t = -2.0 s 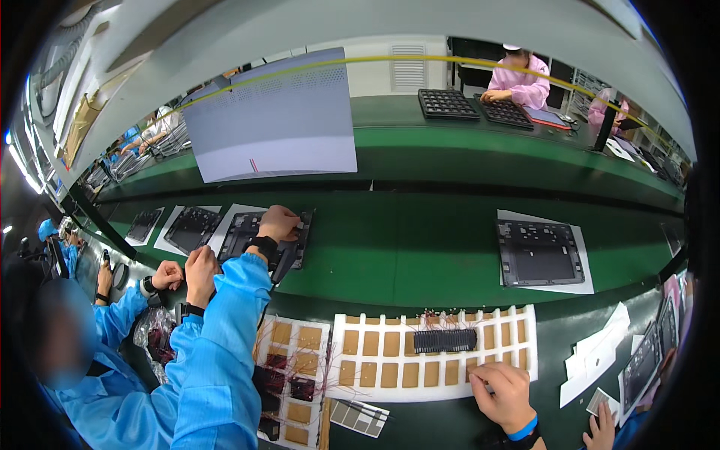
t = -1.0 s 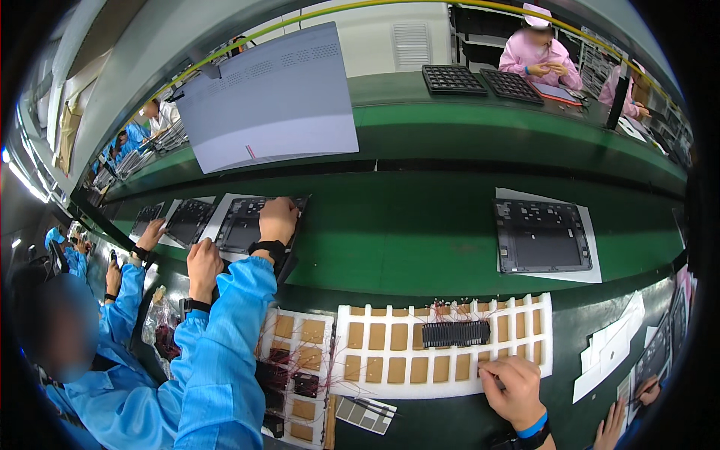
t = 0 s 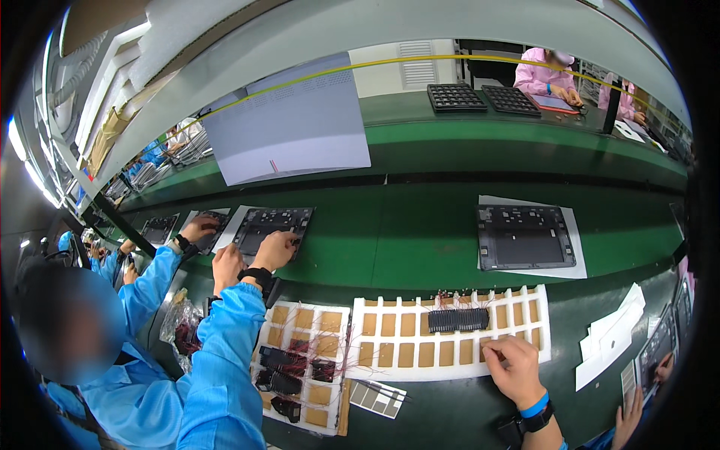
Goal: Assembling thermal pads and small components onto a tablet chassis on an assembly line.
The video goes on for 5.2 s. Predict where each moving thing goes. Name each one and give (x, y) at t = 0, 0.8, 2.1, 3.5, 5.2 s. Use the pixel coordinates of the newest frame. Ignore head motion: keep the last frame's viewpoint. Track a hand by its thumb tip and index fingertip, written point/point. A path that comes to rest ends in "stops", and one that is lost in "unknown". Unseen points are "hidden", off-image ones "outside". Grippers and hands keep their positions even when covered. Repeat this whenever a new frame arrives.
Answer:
small black speaker module with wires: hidden hidden hidden (500, 349) (497, 254)
left hand: (291, 248)/(294, 238) (285, 256)/(288, 242) (315, 366)/(318, 357) (485, 350)/(489, 345) (493, 241)/(480, 253)
right hand: (488, 350)/(489, 348) (486, 350)/(487, 347) (501, 337)/(499, 333) (491, 355)/(498, 334) (520, 338)/(523, 340)

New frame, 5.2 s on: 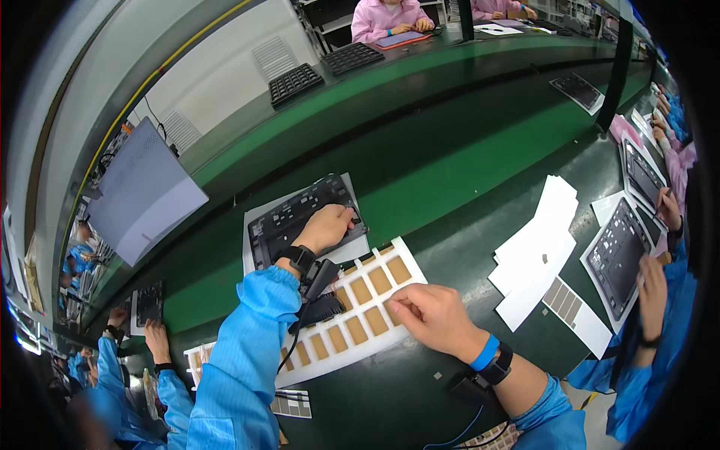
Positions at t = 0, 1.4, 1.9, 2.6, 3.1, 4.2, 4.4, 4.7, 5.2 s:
small black speaker module with wires: (352, 223) (272, 263) stops
small black speaker module with wires: hidden hidden hidden (272, 225) (296, 214) (285, 223) hidden hidden hidden
left hand: (351, 210)/(346, 226) (336, 312)/(346, 299) (333, 300)/(337, 292) (277, 231)/(266, 221) (291, 216)/(296, 213) (284, 221)/(283, 226) (284, 224)/(284, 229) (279, 227)/(281, 229) (274, 227)/(275, 229)

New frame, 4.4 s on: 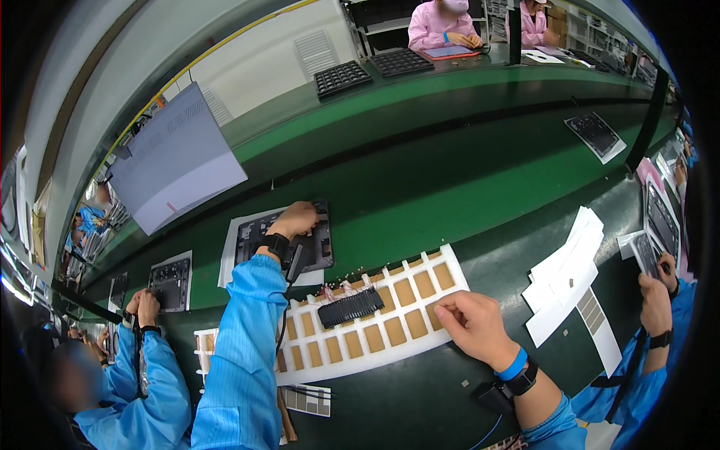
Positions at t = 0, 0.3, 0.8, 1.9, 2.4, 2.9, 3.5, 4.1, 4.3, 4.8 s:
small black speaker module with wires: hidden hidden hidden hidden hidden hidden hidden (253, 383) (240, 387) (328, 309)
left hand: (320, 216)/(318, 220) (314, 218)/(314, 220) (308, 217)/(307, 220) (241, 227)/(247, 233) (246, 385)/(246, 378) (257, 387)/(258, 375) (255, 384)/(253, 374) (251, 387)/(251, 381) (243, 387)/(241, 382) (323, 314)/(322, 308)

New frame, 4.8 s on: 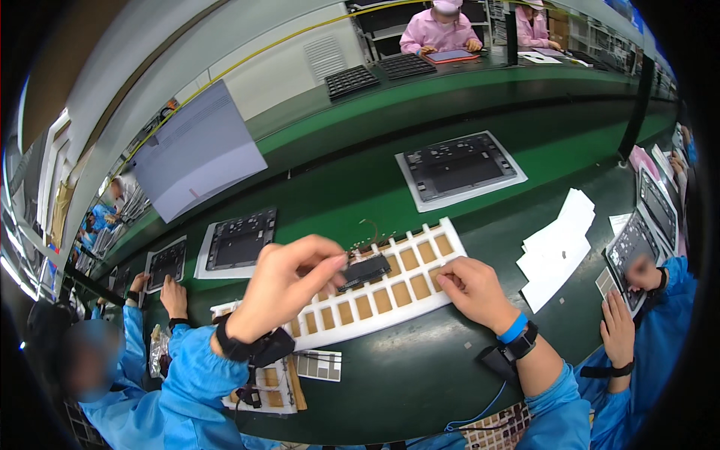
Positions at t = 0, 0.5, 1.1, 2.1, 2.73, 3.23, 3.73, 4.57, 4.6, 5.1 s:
small black speaker module with wires: (343, 262) (460, 179) (473, 161) (460, 159) hidden hidden hidden hidden hidden hidden
left hand: (339, 265)/(338, 262) (457, 182)/(451, 192) (468, 157)/(469, 161) (456, 154)/(455, 162) (452, 156)/(447, 165) (457, 160)/(448, 162) (445, 156)/(434, 153) (439, 162)/(432, 156) (438, 162)/(431, 156) (426, 157)/(422, 156)

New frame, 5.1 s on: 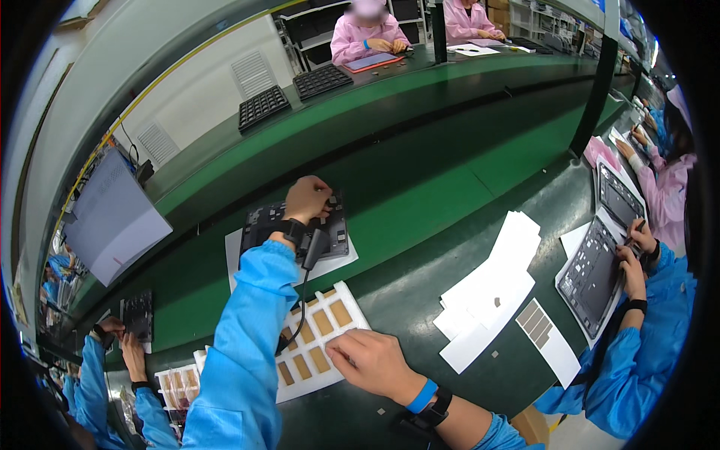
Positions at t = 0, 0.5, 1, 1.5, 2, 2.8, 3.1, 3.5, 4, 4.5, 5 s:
small black speaker module with wires: hidden (327, 242) (328, 238) (285, 252) stops
small black speaker module with wires: hidden hidden hidden hidden hidden (271, 250) (288, 231) (291, 226) hidden hidden hidden
left hand: (330, 193)/(327, 192) (326, 237)/(321, 234) (330, 238)/(322, 238) (284, 232)/(284, 242) (280, 337)/(286, 335) (269, 249)/(266, 252) (289, 233)/(289, 231) (290, 227)/(284, 231) (283, 232)/(279, 240) (277, 244)/(271, 239) (249, 232)/(254, 237)

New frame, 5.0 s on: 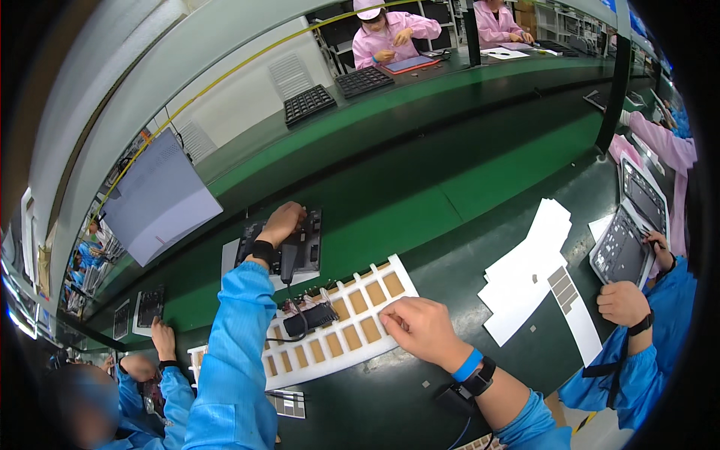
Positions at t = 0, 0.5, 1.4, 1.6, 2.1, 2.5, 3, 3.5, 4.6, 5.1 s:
left hand: (300, 216)/(304, 221) (300, 235)/(308, 214) (321, 423)/(322, 424) (358, 429)/(360, 429) outside (257, 447)/(260, 442) (390, 438)/(388, 435) (389, 435)/(387, 432) (294, 433)/(294, 424) (247, 430)/(233, 424)
right hand: (386, 318)/(391, 319) (389, 316)/(394, 316) (410, 309)/(414, 309) (418, 307)/(420, 308) (436, 293)/(438, 294) (429, 296)/(430, 297) (410, 318)/(412, 316) (408, 316)/(410, 315) (424, 300)/(428, 303) (416, 306)/(418, 307)

